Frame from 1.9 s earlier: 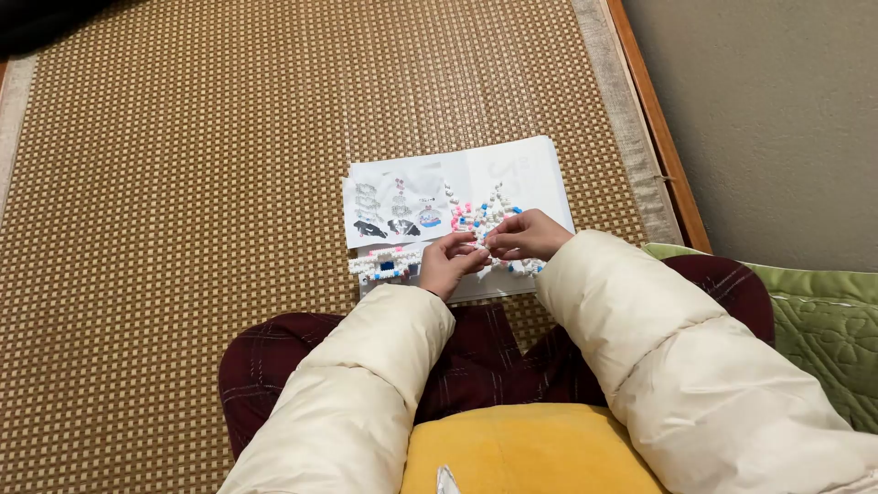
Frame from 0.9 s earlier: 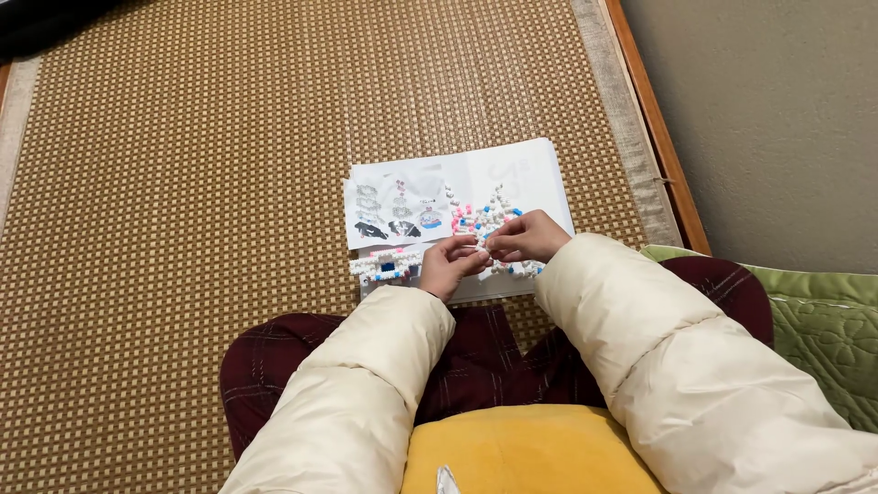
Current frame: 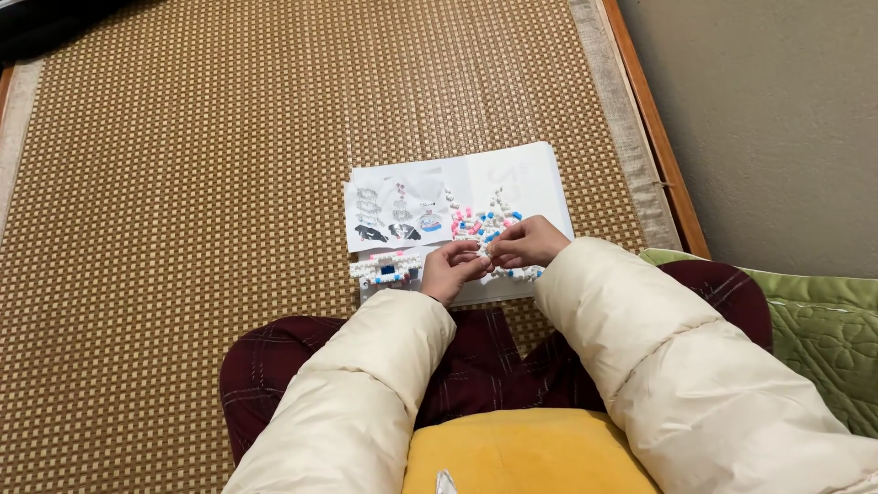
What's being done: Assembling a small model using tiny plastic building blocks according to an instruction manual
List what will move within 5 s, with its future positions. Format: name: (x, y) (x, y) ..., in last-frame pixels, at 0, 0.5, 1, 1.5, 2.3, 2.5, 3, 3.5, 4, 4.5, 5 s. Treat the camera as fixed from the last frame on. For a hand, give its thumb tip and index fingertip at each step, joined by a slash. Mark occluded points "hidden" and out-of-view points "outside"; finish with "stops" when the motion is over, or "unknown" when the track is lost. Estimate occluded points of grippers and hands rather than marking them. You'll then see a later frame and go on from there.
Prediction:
right hand: (494, 254)/(493, 250) (492, 257)/(492, 253) (488, 257)/(491, 251) (489, 249)/(489, 243) (490, 251)/(490, 247) (517, 243)/(514, 236) (504, 259)/(504, 255) (501, 248)/(510, 249) (500, 229)/(501, 227) (491, 240)/(492, 233) (487, 234)/(487, 232)

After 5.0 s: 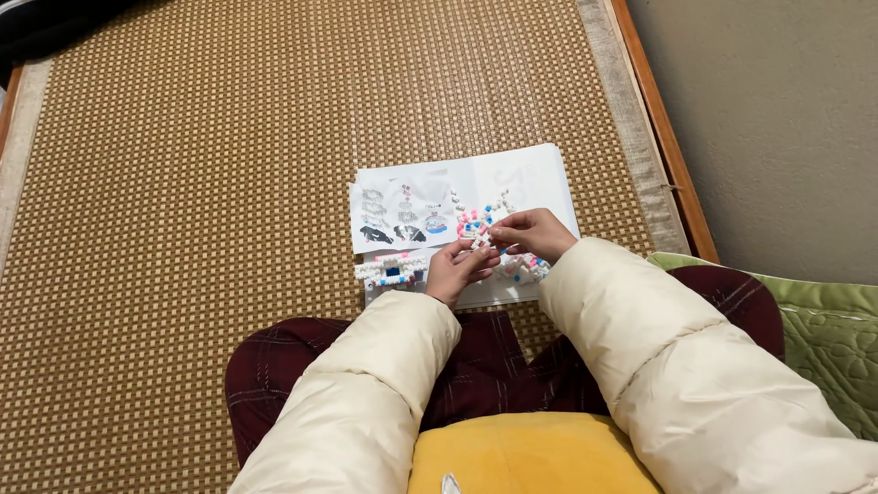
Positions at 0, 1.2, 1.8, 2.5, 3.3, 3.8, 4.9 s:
right hand: (493, 234)/(493, 232) (493, 236)/(492, 234) (495, 237)/(494, 233) (491, 234)/(491, 232) (488, 237)/(489, 229) (491, 253)/(493, 246) (495, 244)/(496, 239)

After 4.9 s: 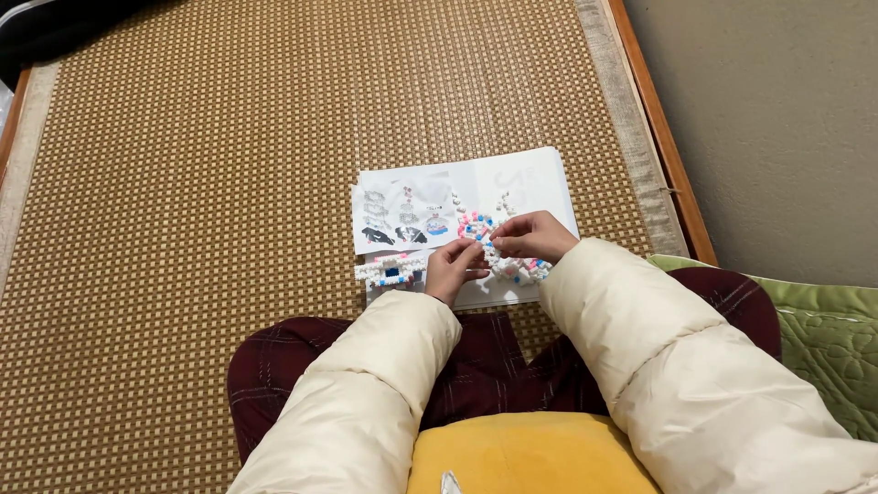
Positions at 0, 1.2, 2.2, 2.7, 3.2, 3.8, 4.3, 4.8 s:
left hand: (481, 245)/(480, 246) (477, 254)/(479, 250) (480, 252)/(479, 247) (477, 253)/(479, 248) (497, 262)/(492, 253) (494, 266)/(486, 259) stops
right hand: (494, 246)/(495, 241) (494, 249)/(492, 239) (495, 247)/(494, 236) (494, 247)/(494, 236) (494, 249)/(492, 237) (491, 261)/(491, 249) (493, 263)/(491, 253) (522, 246)/(519, 235)

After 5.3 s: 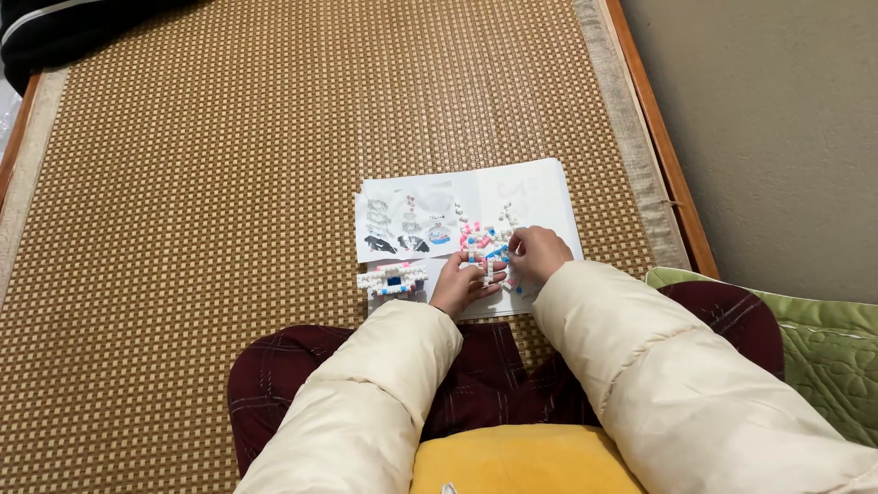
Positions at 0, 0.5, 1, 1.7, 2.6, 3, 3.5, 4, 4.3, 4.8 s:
tiny white block: hidden (511, 256) (500, 244) (496, 238) (489, 246) stops
left hand: (483, 270)/(480, 257) (504, 272)/(484, 267) (496, 269)/(493, 260) stops
right hand: (514, 262)/(513, 254) (516, 258)/(517, 257) (505, 253)/(508, 235) (500, 246)/(500, 234) (496, 251)/(495, 244) stops

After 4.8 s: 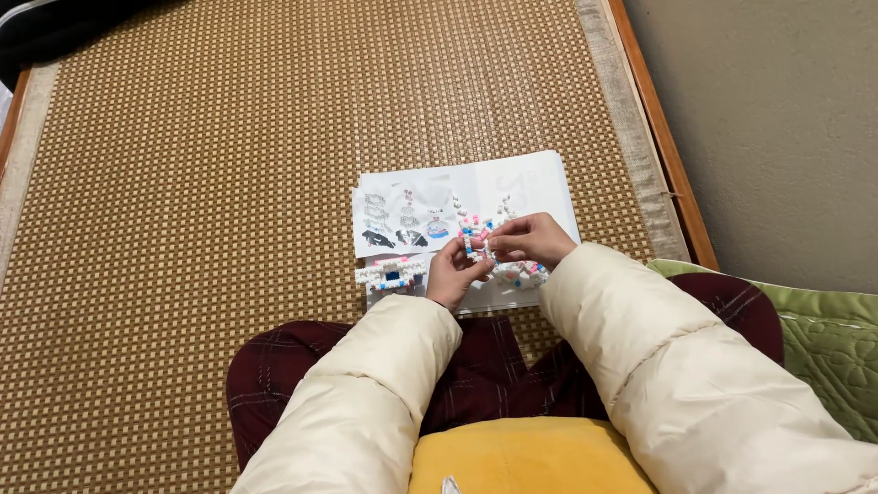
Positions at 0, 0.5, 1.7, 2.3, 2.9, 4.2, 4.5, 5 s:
tiny white block: hidden hidden hidden hidden hidden (488, 219) (499, 226) (487, 241)
right hand: (493, 246)/(491, 238) (492, 246)/(492, 238) (483, 252)/(484, 239) (502, 218)/(506, 217) (491, 233)/(492, 227) (494, 218)/(496, 215) (502, 231)/(503, 224) (496, 244)/(494, 243)

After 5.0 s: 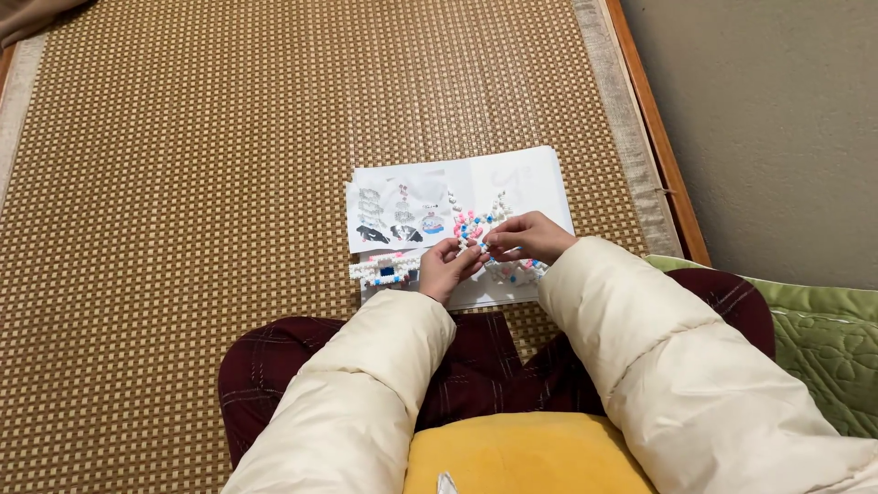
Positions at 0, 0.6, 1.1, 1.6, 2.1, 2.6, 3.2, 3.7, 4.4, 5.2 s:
left hand: (478, 249)/(472, 243) (478, 247)/(470, 246) (478, 248)/(470, 245) (477, 247)/(469, 244) (479, 248)/(471, 244) (478, 249)/(470, 244) (482, 250)/(474, 242) (492, 261)/(480, 248) (492, 260)/(479, 251) (475, 264)/(470, 243)
right hand: (491, 241)/(489, 241) (490, 241)/(488, 240) (490, 241)/(487, 238) (490, 239)/(488, 238) (491, 240)/(488, 238) (490, 241)/(488, 238) (487, 247)/(486, 236) (490, 254)/(488, 241) (520, 239)/(516, 227) (494, 240)/(497, 238)

